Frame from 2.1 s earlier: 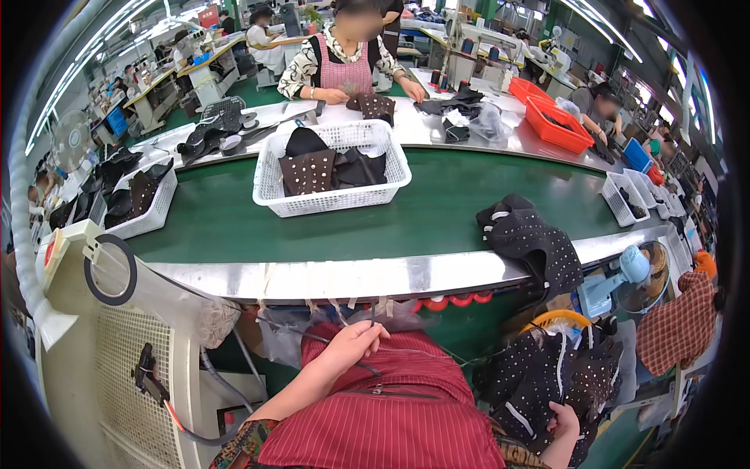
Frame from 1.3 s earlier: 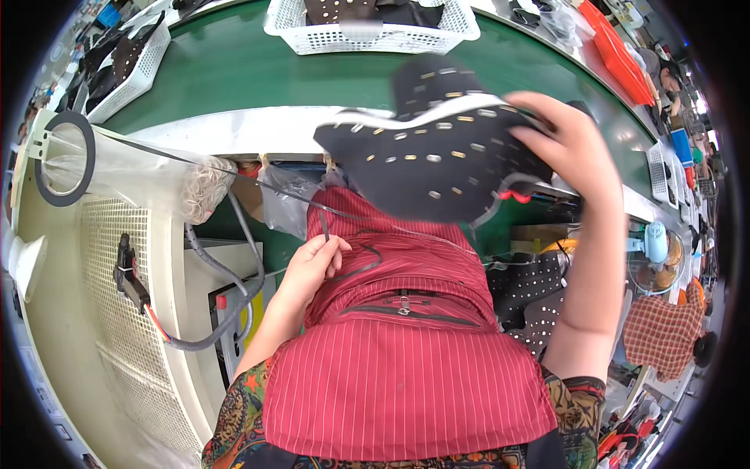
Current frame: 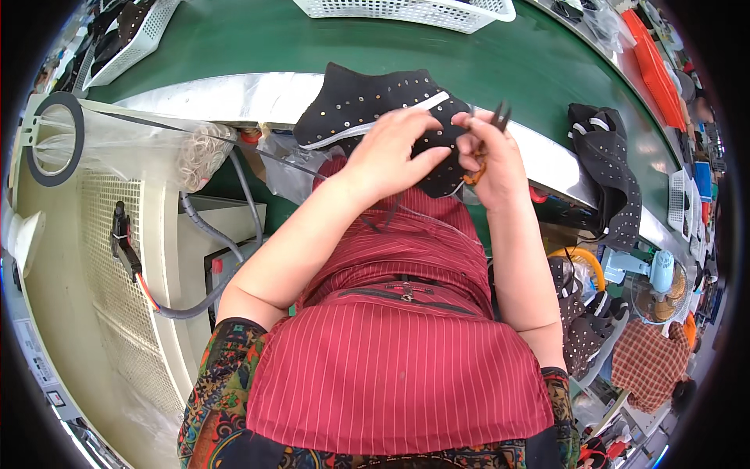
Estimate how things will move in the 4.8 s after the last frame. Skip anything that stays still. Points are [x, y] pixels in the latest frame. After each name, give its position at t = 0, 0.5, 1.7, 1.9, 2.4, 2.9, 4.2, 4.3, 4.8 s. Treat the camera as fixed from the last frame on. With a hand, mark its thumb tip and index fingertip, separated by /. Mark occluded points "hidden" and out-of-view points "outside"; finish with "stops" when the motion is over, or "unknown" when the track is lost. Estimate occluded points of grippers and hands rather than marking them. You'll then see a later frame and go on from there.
black studded shoe upper: [381, 115] [401, 124] [425, 140] [425, 145] [406, 148] [402, 147] [429, 155] stops
thin black tape strip: [469, 121] [559, 319] [503, 141] [545, 213] [423, 164] [414, 165] [462, 150] [471, 158] [442, 112]
thread snips: [492, 135] hidden [525, 155] [598, 228] [424, 101] [418, 105] [498, 132] [511, 139] [475, 100]
left hand: [441, 153]/[435, 124] [456, 166]/[469, 135] [418, 134]/[416, 101] [418, 136]/[417, 104] [375, 79]/[398, 97] [395, 105]/[399, 108] [384, 146]/[393, 110] [384, 152]/[386, 114] [411, 154]/[406, 114]
right hand: [474, 117]/[472, 113] [654, 407]/[647, 414] [505, 147]/[500, 143] [577, 255]/[559, 250] [403, 106]/[404, 111] [397, 111]/[401, 109] [481, 125]/[475, 131] [495, 130]/[492, 131] [448, 102]/[445, 111]

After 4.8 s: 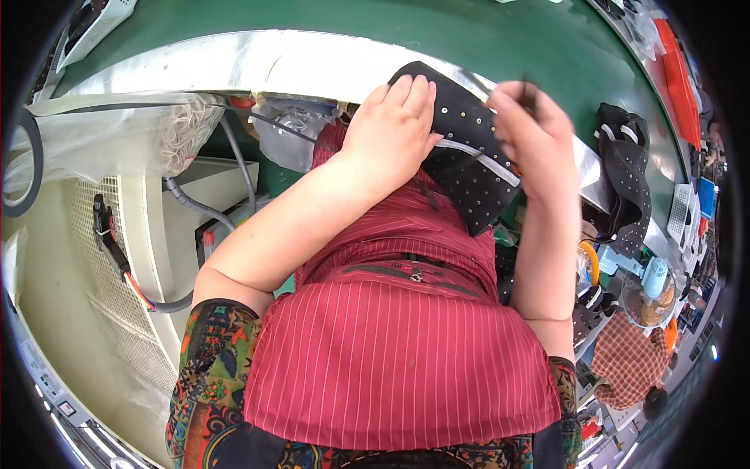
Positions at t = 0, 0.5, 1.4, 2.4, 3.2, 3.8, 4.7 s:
black studded shoe upper: [457, 147] [443, 142] [447, 146] [447, 133] [452, 149] [462, 151] [464, 159]
thin black tape strip: [486, 103] [432, 137] [431, 140] [466, 146] [448, 113] [496, 128] [495, 129]
thread snips: [529, 98] [460, 78] [461, 78] [497, 106] [468, 106] [542, 136] [518, 125]
left hand: [434, 136]/[434, 90] [414, 121]/[419, 93] [411, 112]/[416, 96] [400, 115]/[438, 86] [429, 144]/[447, 123] [438, 152]/[453, 125] [446, 147]/[484, 124]
right hand: [498, 94]/[489, 102] [440, 80]/[440, 89] [440, 81]/[446, 88] [482, 109]/[489, 118] [464, 115]/[469, 114] [519, 137]/[519, 138] [509, 130]/[512, 134]

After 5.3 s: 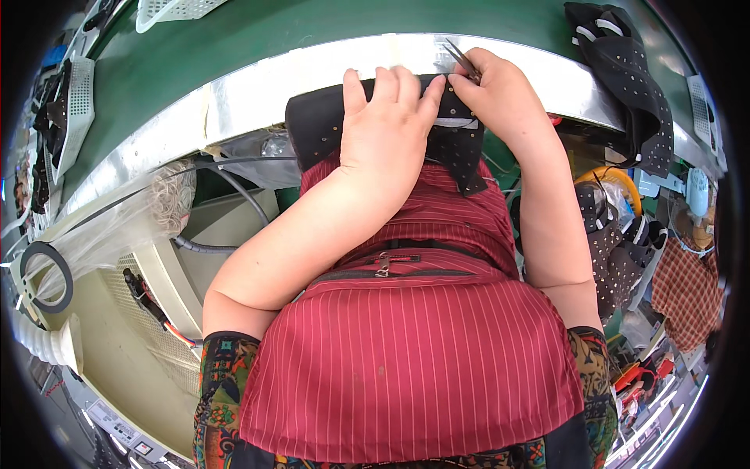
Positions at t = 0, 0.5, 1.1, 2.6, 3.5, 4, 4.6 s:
black studded shoe upper: [431, 129] [416, 120] [406, 122] [286, 24] [464, 68] [370, 54] [352, 69]
thin black tape strip: [448, 80] [466, 115] [472, 78] [383, 37] [588, 135] [385, 30] [382, 25]
thread snips: [465, 63] [507, 71] [491, 66] [503, 210] [582, 320] [513, 84] [520, 67]
left hand: [407, 115]/[440, 78] [423, 123]/[436, 80] [433, 117]/[461, 81] unknown
right hand: [457, 77]/[465, 75] [483, 83]/[485, 82] [481, 77]/[488, 78] [481, 232]/[479, 226] [560, 344]/[554, 332] [478, 92]/[474, 84] [491, 63]/[488, 64]

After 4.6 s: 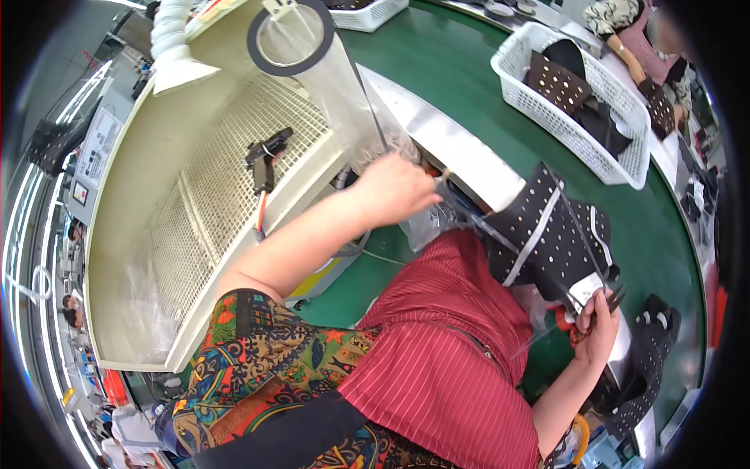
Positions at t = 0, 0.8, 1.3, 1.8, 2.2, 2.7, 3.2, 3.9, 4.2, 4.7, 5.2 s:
black studded shoe upper: [551, 234] [551, 234] [541, 235] [539, 250] [539, 247] [521, 249] [521, 251] [521, 255] [523, 253] stops
thin black tape strip: [580, 232] [568, 249] [564, 251] [569, 269] [553, 250] [525, 209] [527, 212] [523, 212] [526, 213] [521, 213] [520, 213]
thread snips: [609, 305] [592, 339] [579, 350] [622, 381] [614, 304] [548, 218] [550, 218] [545, 231] [556, 225] [544, 220] [552, 223]
left hand: [441, 203]/[424, 192] [504, 356]/[534, 336] [531, 169]/[531, 153] [519, 197]/[526, 199] [514, 202]/[520, 201] [521, 211]/[523, 202] [518, 215]/[524, 205] [515, 215]/[520, 210] [516, 216]/[522, 212] [515, 212]/[518, 212] [509, 206]/[510, 206]
right hand: [600, 293]/[598, 293] [577, 336]/[579, 331] [568, 341]/[572, 334] [606, 375]/[616, 361] [603, 286]/[608, 275] [527, 223]/[535, 220] [528, 223]/[533, 220] [530, 226]/[531, 218] [535, 222]/[535, 218] [529, 221]/[531, 218] [535, 222]/[537, 221]

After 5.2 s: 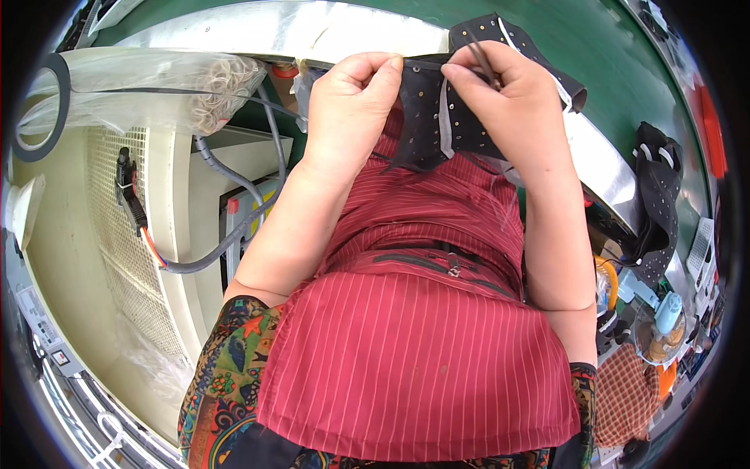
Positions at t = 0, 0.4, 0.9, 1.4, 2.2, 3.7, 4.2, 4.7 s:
black studded shoe upper: [457, 108] [456, 108] [455, 111] [447, 119] [438, 114] [425, 110] stops
thin black tape strip: [424, 66] [421, 61] [402, 72] [396, 89] [399, 78] [399, 67] [385, 72] [393, 69]
thread snips: [484, 63] [482, 55] [446, 61] [425, 72] [443, 58] [438, 42] [419, 39] [417, 38]
left hand: [402, 63]/[406, 62] [397, 69]/[402, 64] [379, 73]/[390, 69] [390, 106]/[397, 80] [382, 99]/[393, 79] [377, 99]/[392, 83] [368, 104]/[382, 86] [386, 84]/[386, 86]
right hand: [454, 72]/[458, 68] [451, 64]/[458, 65] [426, 69]/[433, 66] [410, 89]/[417, 83] [421, 75]/[430, 67] [424, 58]/[434, 52] [407, 57]/[423, 50] [406, 61]/[422, 56]

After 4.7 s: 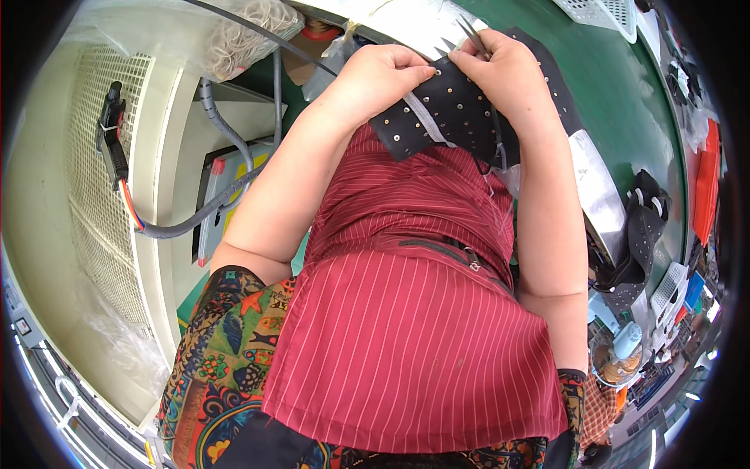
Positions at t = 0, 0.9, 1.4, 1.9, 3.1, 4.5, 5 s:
black studded shoe upper: [459, 108] [452, 121] [456, 117] [451, 116] [467, 125] [480, 155] [472, 138]
thin black tape strip: [442, 61] [449, 77] [450, 68] [439, 67] [488, 85] [512, 161] [487, 90]
thread snips: [475, 40] [478, 76] [487, 49] [466, 42] [537, 87] [547, 84] [559, 109]
left hand: [432, 74]/[427, 75] [434, 86]/[440, 76] [432, 92]/[442, 78] [427, 93]/[435, 77] [456, 92]/[468, 78] [466, 121]/[471, 109] [461, 97]/[455, 84]
right hand: [458, 57]/[472, 57] [469, 96]/[472, 86] [475, 61]/[482, 58] [460, 55]/[467, 54] [518, 95]/[531, 88] [507, 101]/[511, 93] [520, 110]/[534, 85]

